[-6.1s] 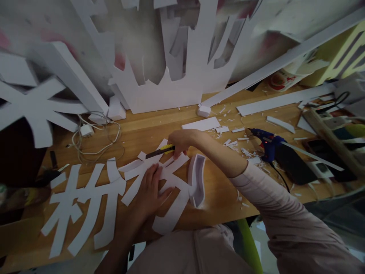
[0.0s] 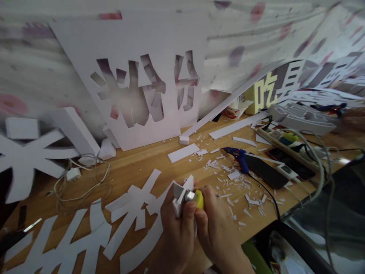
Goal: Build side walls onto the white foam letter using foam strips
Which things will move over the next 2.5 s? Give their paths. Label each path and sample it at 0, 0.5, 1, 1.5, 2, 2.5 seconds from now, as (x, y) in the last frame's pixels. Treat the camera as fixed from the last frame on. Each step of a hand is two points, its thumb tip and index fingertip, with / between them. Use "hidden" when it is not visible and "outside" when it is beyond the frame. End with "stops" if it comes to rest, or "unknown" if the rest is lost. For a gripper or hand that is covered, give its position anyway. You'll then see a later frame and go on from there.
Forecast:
yellow utility knife: (197, 199) (195, 203) (199, 197) (198, 198) (209, 195) (199, 201)
short white foam strip: (185, 193) (186, 190) (177, 201) (184, 195) (172, 206) (181, 200)
left hand: (190, 198)/(188, 194) (190, 204)/(191, 190) (192, 195)/(190, 194) (192, 203)/(189, 197) (191, 197)/(185, 195) (189, 203)/(185, 185)
right hand: (195, 207)/(191, 193) (195, 217)/(187, 190) (196, 207)/(193, 195) (197, 211)/(190, 187) (209, 205)/(203, 201) (199, 213)/(191, 194)

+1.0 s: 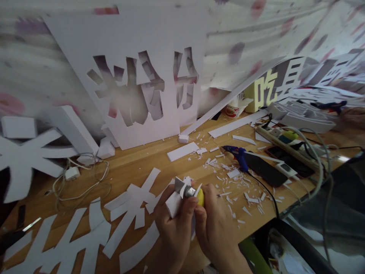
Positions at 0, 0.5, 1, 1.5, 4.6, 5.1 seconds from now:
yellow utility knife: (198, 196) (197, 197) (208, 193) (198, 200) (202, 200) (201, 201)
short white foam strip: (176, 200) (183, 194) (171, 205) (180, 199) (193, 189) hidden
left hand: (191, 194)/(189, 193) (191, 202)/(188, 196) (190, 196)/(184, 194) (188, 202)/(184, 184) (194, 199)/(195, 184) unknown
right hand: (195, 206)/(192, 194) (196, 210)/(189, 185) (208, 204)/(202, 200) (198, 212)/(190, 193) (201, 211)/(194, 195) (201, 211)/(195, 197)

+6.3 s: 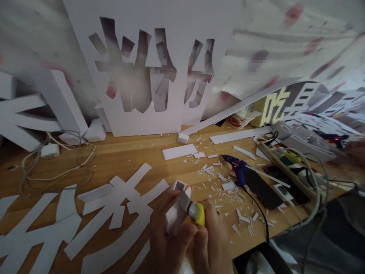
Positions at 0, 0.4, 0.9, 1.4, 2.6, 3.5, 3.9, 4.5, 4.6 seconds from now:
yellow utility knife: (198, 214) (197, 212) (227, 208) (219, 222) (230, 228) (223, 220) (223, 221) (218, 224) (221, 226)
short white foam strip: (176, 215) (176, 216) (177, 208) (180, 215) (182, 227) (183, 216) (182, 214) (182, 219) (183, 220)
left hand: (187, 224)/(180, 199) (187, 209)/(192, 206) (191, 197)/(190, 198) (199, 219)/(191, 213) (202, 229)/(196, 230) (203, 221)/(199, 227) (201, 214)/(195, 220) (203, 224)/(199, 226) (205, 224)/(200, 225)
right hand: (198, 230)/(189, 211) (194, 226)/(187, 213) (224, 212)/(208, 206) (222, 231)/(217, 222) (227, 241)/(224, 229) (218, 227)/(221, 217) (223, 228)/(222, 221) (217, 232)/(213, 223) (219, 232)/(215, 222)

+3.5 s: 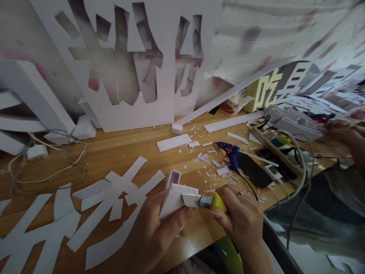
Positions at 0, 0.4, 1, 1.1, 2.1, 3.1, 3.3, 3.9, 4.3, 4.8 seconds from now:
yellow utility knife: (215, 202) (215, 202) (211, 205) (214, 207) (214, 207) (221, 216) (212, 219) (210, 177) (201, 175) hidden
short white foam strip: (176, 201) (175, 200) (175, 205) (176, 205) (175, 209) (172, 221) (173, 224) (169, 214) (162, 194) (145, 203)
left hand: (194, 204)/(192, 210) (193, 198)/(189, 204) (195, 206)/(192, 209) (197, 206)/(194, 207) (194, 210)/(193, 218) (188, 237)/(180, 245) (189, 243)/(181, 249) (179, 219)/(177, 225) (165, 194)/(170, 205) (150, 201)/(153, 190)
right hand: (210, 208)/(214, 199) (215, 208)/(215, 202) (209, 212)/(207, 205) (211, 212)/(209, 204) (209, 213)/(210, 204) (217, 226)/(218, 212) (205, 231)/(213, 216) (206, 180)/(211, 180) (201, 180)/(206, 177) (171, 175)/(158, 171)

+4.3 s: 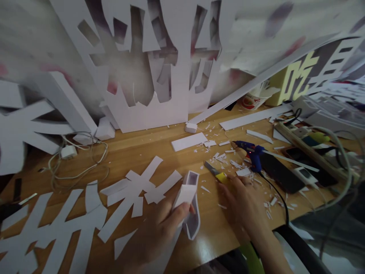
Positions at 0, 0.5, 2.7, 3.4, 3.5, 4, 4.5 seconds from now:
short white foam strip: (184, 199) (166, 204) (154, 185) stops
left hand: (188, 199)/(193, 210) (171, 204)/(173, 192) (155, 200)/(151, 186) (155, 199)/(152, 187) (154, 198)/(152, 188) (155, 198)/(153, 190) (155, 199)/(153, 193)
right hand: (221, 184)/(226, 180) (192, 178)/(178, 174) unknown

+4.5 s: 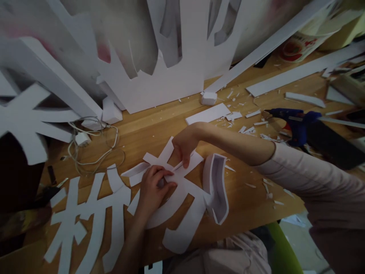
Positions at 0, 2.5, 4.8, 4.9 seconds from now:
right hand: (186, 169)/(185, 164) (191, 152)/(189, 158) (168, 162)/(167, 158) (172, 166)/(176, 163)

